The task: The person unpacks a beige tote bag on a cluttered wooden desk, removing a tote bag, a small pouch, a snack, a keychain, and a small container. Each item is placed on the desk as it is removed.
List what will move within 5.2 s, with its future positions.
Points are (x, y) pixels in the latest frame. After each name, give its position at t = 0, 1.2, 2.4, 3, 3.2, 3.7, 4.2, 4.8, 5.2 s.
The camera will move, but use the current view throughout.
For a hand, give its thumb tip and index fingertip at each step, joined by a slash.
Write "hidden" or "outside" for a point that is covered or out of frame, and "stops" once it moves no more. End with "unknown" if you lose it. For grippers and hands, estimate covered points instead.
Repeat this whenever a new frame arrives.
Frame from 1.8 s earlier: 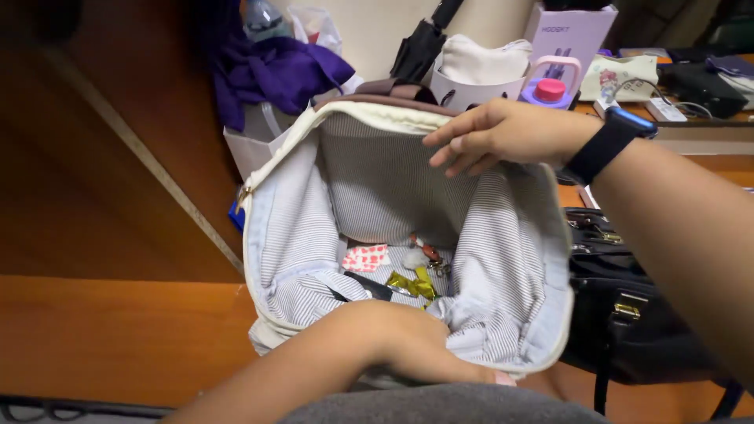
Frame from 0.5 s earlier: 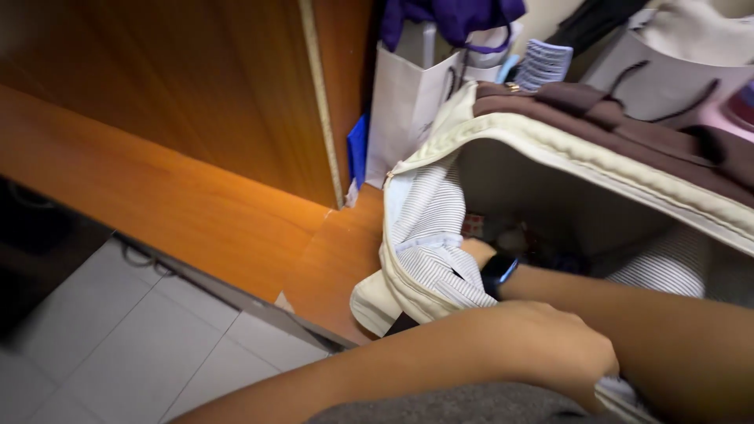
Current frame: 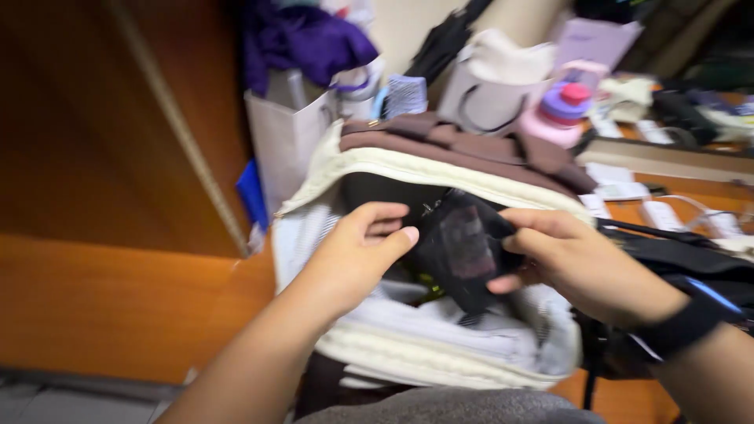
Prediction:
beige and brown bag with striped lining: (430, 259) (430, 259) (430, 259) (430, 259) (430, 259) (430, 259) (430, 259) (464, 209) (454, 229)
black mesh coin pouch: (465, 250) outside outside outside outside hidden hidden hidden hidden
left hand: (427, 241)/(420, 218) outside outside outside outside outside/(740, 303) (515, 248)/(489, 225) (479, 382)/(489, 315) (475, 366)/(491, 342)
right hand: (511, 239)/(483, 238) outside outside outside outside outside (573, 257)/(538, 244) (530, 125)/(505, 133) (458, 189)/(436, 172)

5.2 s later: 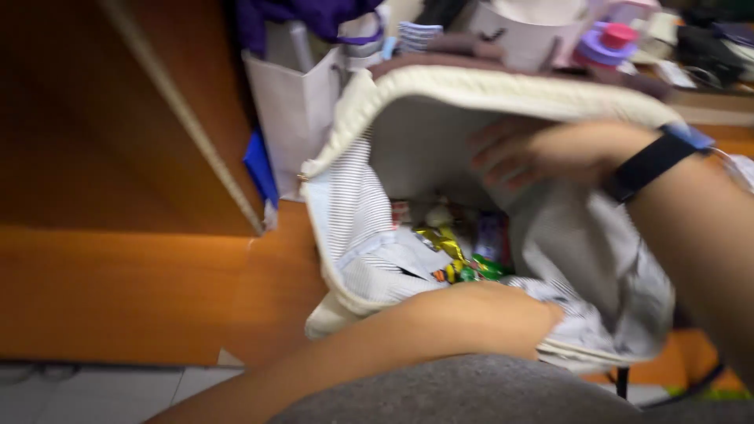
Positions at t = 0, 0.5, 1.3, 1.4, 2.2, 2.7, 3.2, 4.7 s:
beige and brown bag with striped lining: (489, 212) (483, 199) (512, 206) (509, 206) (511, 200) (513, 200) (503, 202) (446, 208)
white paper with pink hearts: (401, 213) (401, 213) (401, 213) (401, 213) (401, 213) (401, 213) (401, 213) outside
gold foil wrapper: (437, 240) (437, 240) (437, 240) (437, 240) (453, 171) (467, 147) hidden outside
left hand: (530, 354)/(539, 328) (537, 340)/(566, 323) (563, 360)/(575, 353) (561, 359)/(574, 351) (547, 334)/(573, 323) (531, 330)/(568, 296) (548, 333)/(575, 297) (749, 304)/(722, 309)
right hand: (498, 173)/(470, 154) (436, 246)/(417, 220) (481, 161)/(471, 168) (469, 178)/(462, 182) (459, 181)/(437, 181) (474, 156)/(449, 170) (421, 206)/(415, 196) outside

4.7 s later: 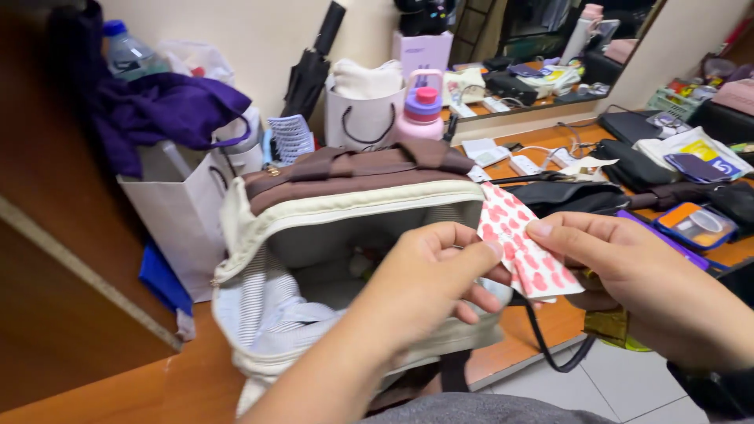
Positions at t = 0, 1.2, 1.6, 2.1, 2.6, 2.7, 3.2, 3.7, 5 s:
white paper with pink hearts: (522, 247) (744, 233) outside (686, 180) (684, 213) (685, 215) (656, 210) (668, 211) (607, 217)
gold foil wrapper: (613, 329) hidden hidden outside outside outside (692, 252) (690, 249) (669, 267)
purple notebook: (662, 239) (662, 239) (662, 239) (662, 239) (639, 245) (640, 249) (642, 246) (650, 240) (671, 209)
left hand: (497, 251)/(498, 261) (706, 171)/(694, 178) (665, 158)/(656, 163) (662, 219)/(660, 214) (649, 246)/(654, 230) (650, 247)/(655, 231) (651, 245)/(675, 233) (653, 239)/(672, 230) (669, 207)/(675, 205)
right hand: (546, 235)/(548, 265) outside outside (720, 184)/(725, 191) (720, 213)/(716, 222) (718, 215)/(718, 225) (686, 212)/(688, 215) (686, 207)/(692, 213) (647, 227)/(633, 235)

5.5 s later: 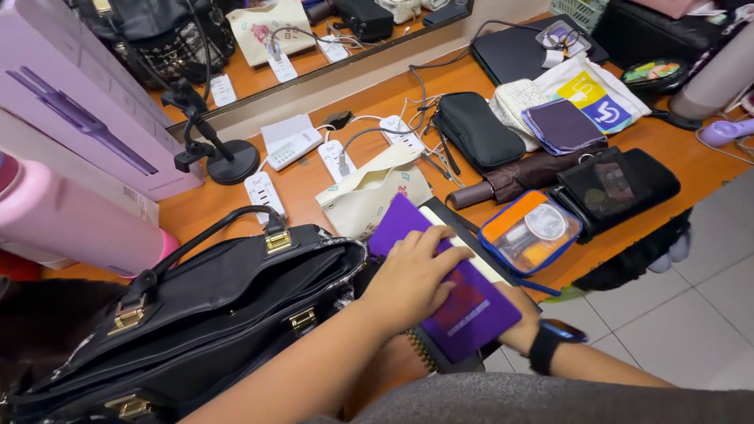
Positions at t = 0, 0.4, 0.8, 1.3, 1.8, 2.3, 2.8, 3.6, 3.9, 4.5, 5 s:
gold foil wrapper: (526, 313) (562, 308) (514, 263) (451, 275) (497, 238) (506, 249) (469, 238) (412, 266) (315, 316) (163, 236) (151, 243)
purple notebook: (443, 279) (424, 273) (437, 284) stops
left hand: (450, 292)/(468, 256) (460, 352)/(467, 284) (471, 252)/(474, 256) (437, 261)/(454, 252) (494, 241)/(490, 224) (493, 233)/(474, 223) (420, 283)/(403, 261) outside outside outside outside
right hand: (468, 306)/(462, 302) (561, 236)/(543, 255) (520, 205)/(513, 216) (488, 290)/(458, 268) (516, 249)/(497, 228) (514, 248)/(487, 233) (477, 238)/(452, 231) (406, 267)/(395, 252) (334, 314)/(326, 289) (184, 228)/(176, 216) (168, 199)/(179, 181)

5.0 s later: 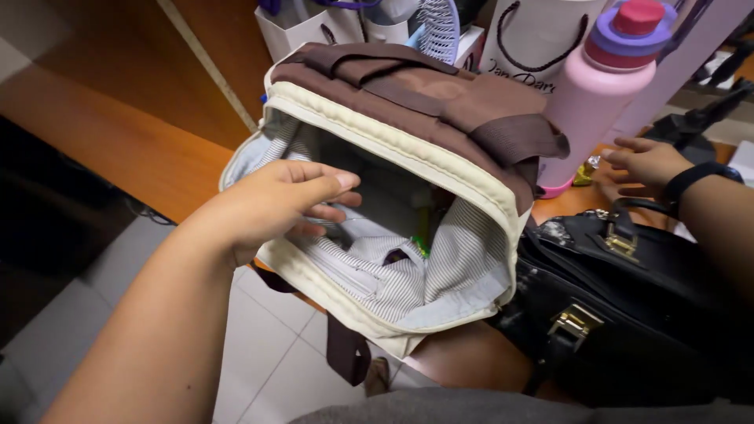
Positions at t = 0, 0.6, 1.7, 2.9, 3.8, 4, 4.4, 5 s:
beige and brown bag with striped lining: (389, 200) (382, 172) (435, 194) (386, 186) stops
green Milo sachet: (421, 245) hidden hidden (549, 321) outside outside outside outside
left hand: (359, 174)/(356, 189) (401, 2)/(444, 34) outside/(359, 3) (477, 235)/(532, 207) outside outside outside outside
right hand: (607, 155)/(615, 145) (350, 274)/(355, 262) (409, 290)/(419, 279) (675, 296)/(587, 300) outside outside outside outside

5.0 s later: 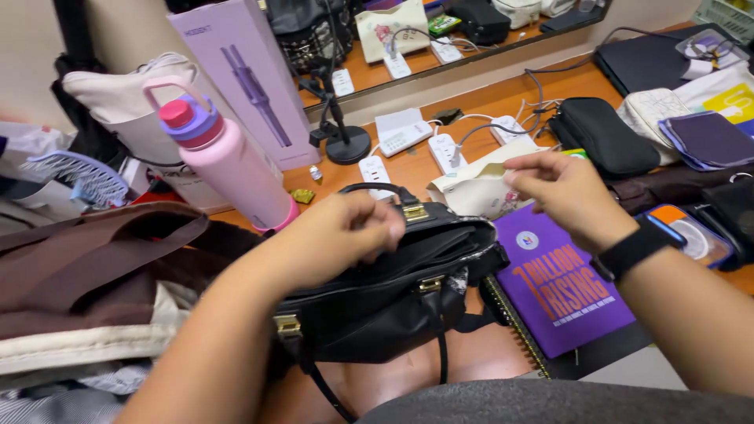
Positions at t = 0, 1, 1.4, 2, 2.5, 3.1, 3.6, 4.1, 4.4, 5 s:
beige and brown bag with striped lining: (100, 306) (68, 314) (101, 321) (86, 316) (42, 371) (42, 371) (42, 371) (42, 371) hidden hidden
purple plastic packet: (213, 309) (213, 309) (182, 324) (113, 356) (19, 401) (478, 197) (749, 282) outside outside outside
figure keychain with yellow strap: (193, 322) (193, 322) (164, 337) (99, 372) (5, 421) (316, 262) (619, 293) (745, 232) outside outside
left hand: (397, 237)/(394, 241) outside outside outside/(128, 384) outside/(45, 389) (270, 353)/(302, 359) (648, 229)/(663, 253) outside outside outside
right hand: (511, 182)/(507, 171) (84, 251)/(105, 229) (151, 334)/(149, 293) (186, 328)/(183, 294) outside (469, 192)/(447, 200) outside/(698, 266) outside/(752, 187) outside outside

